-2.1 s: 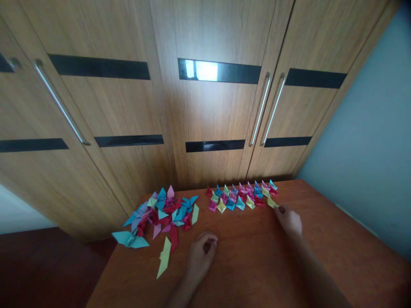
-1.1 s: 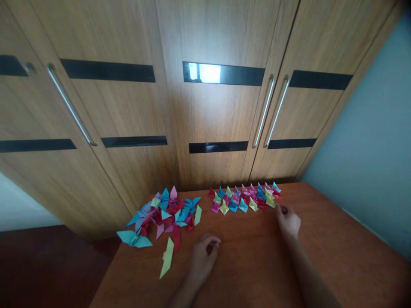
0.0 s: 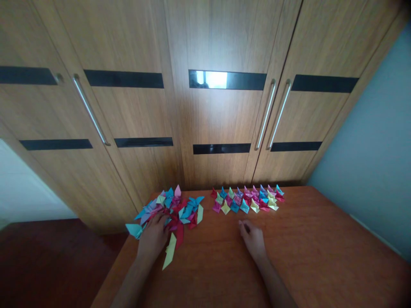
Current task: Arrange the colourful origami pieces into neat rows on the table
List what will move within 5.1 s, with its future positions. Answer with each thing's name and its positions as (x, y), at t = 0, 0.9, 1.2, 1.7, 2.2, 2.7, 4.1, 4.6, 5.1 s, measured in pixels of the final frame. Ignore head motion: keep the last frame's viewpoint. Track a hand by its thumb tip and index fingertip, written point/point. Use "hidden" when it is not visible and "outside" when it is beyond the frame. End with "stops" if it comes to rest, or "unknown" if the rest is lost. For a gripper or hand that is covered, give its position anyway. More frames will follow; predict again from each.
small light teal origami piece: (165, 216) (155, 226) (153, 226) (202, 231) (221, 246) (254, 209) (281, 205) stops
left hand: (167, 225)/(171, 217) (158, 230)/(156, 225) (155, 229)/(153, 225) (194, 226)/(200, 224) (218, 240)/(224, 240) (217, 239)/(221, 240) (213, 240)/(218, 242) (214, 241)/(218, 242) (170, 229)/(172, 223)
right hand: (241, 222)/(241, 232) (241, 223)/(241, 232) (241, 223)/(242, 233) (240, 228)/(237, 231) (226, 244)/(224, 246) (261, 216)/(260, 215) (289, 209)/(293, 210) (251, 225)/(251, 227) (251, 227)/(250, 230)

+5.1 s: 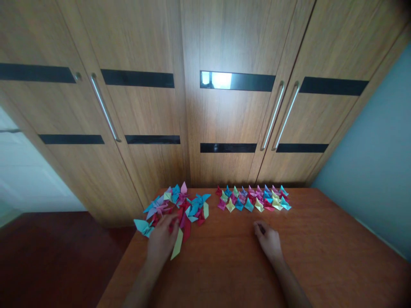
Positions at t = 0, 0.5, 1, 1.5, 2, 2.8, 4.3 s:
small red origami piece: (160, 216) (161, 213) (163, 210) (226, 228) (236, 241) (302, 204) (292, 203)
left hand: (178, 221)/(180, 216) (165, 220)/(168, 217) (167, 211)/(168, 204) (216, 228)/(222, 227) (228, 240)/(234, 240) (223, 233)/(227, 231) (221, 230)/(224, 230)
right hand: (255, 224)/(254, 227) (256, 224)/(254, 227) (256, 224)/(253, 227) (249, 232)/(247, 230) (241, 242)/(239, 241) (306, 209)/(309, 211) (303, 210)/(308, 209)

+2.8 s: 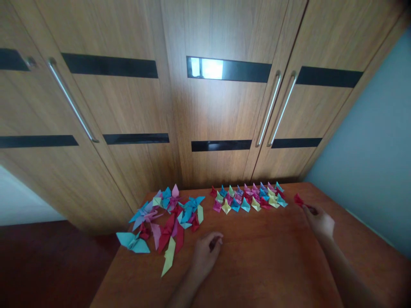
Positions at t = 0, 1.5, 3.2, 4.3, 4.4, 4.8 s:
small red origami piece: (299, 201) (289, 200) stops
right hand: (303, 206)/(305, 208) (300, 207)/(304, 205) (240, 225)/(235, 226) stops

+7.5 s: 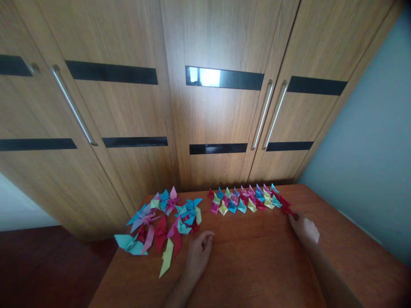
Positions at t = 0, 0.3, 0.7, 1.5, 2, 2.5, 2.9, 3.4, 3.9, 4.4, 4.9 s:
small red origami piece: (142, 235) (142, 235) (142, 235) (142, 235) (142, 235) (142, 235) (145, 234) (209, 236) (227, 248) (225, 249) (221, 247)
left hand: (211, 238)/(215, 237) (212, 239)/(215, 238) (212, 239)/(216, 238) (183, 239)/(187, 231) (140, 249)/(148, 231) (145, 244)/(149, 243) (148, 237)/(151, 231) (202, 243)/(209, 240) (214, 246)/(221, 244) (223, 258)/(223, 243) (214, 249)/(220, 248)
right hand: (290, 215)/(294, 217) (288, 214)/(292, 217) (273, 214)/(272, 215) (234, 228)/(230, 228) (233, 231)/(229, 232) (233, 231)/(229, 233) (234, 231)/(230, 233) (232, 232)/(228, 232) (229, 235)/(226, 237) (233, 241)/(225, 235) (232, 244)/(223, 239)

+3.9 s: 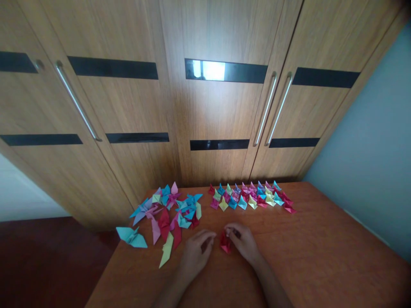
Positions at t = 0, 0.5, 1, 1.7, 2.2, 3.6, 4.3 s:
small red origami piece: (225, 242) (223, 244) (220, 242) (253, 216) (285, 211) (281, 208) (281, 208)
left hand: (212, 240)/(219, 238) (221, 252)/(222, 238) (213, 244)/(219, 243) (209, 236)/(213, 232) (208, 238)/(213, 235) (208, 239)/(214, 236) (194, 228)/(196, 222)
right hand: (228, 230)/(225, 232) (232, 236)/(223, 230) (231, 239)/(222, 234) (260, 222)/(258, 219) (288, 218)/(291, 218) (285, 212)/(290, 213) (243, 222)/(242, 224)

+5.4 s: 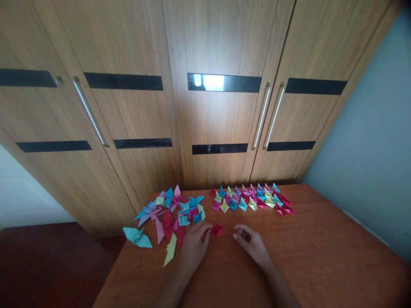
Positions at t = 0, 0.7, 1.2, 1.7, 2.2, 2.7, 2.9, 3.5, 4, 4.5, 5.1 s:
small red origami piece: (217, 229) (257, 216) (272, 211) stops
small blue origami piece: hidden (198, 219) (198, 219) (198, 219) (198, 219) (198, 219) (199, 219) (214, 220) (229, 241) (265, 213) (262, 211)
left hand: (208, 232)/(214, 229) (217, 240)/(222, 239) (217, 240)/(222, 242) (216, 240)/(222, 242) (206, 232)/(211, 228) (194, 225)/(197, 221) (195, 225)/(198, 224) (205, 223)/(208, 220) (221, 242)/(227, 238) (216, 237)/(219, 228) (214, 236)/(218, 229)
right hand: (235, 235)/(234, 230) (260, 218)/(259, 218) (275, 215)/(277, 215) (273, 212)/(276, 213) (246, 223)/(245, 227) (247, 224)/(245, 228) (247, 223)/(245, 228) (244, 226)/(243, 229) (235, 239)/(234, 242) (270, 219)/(271, 219) (265, 217)/(268, 219)

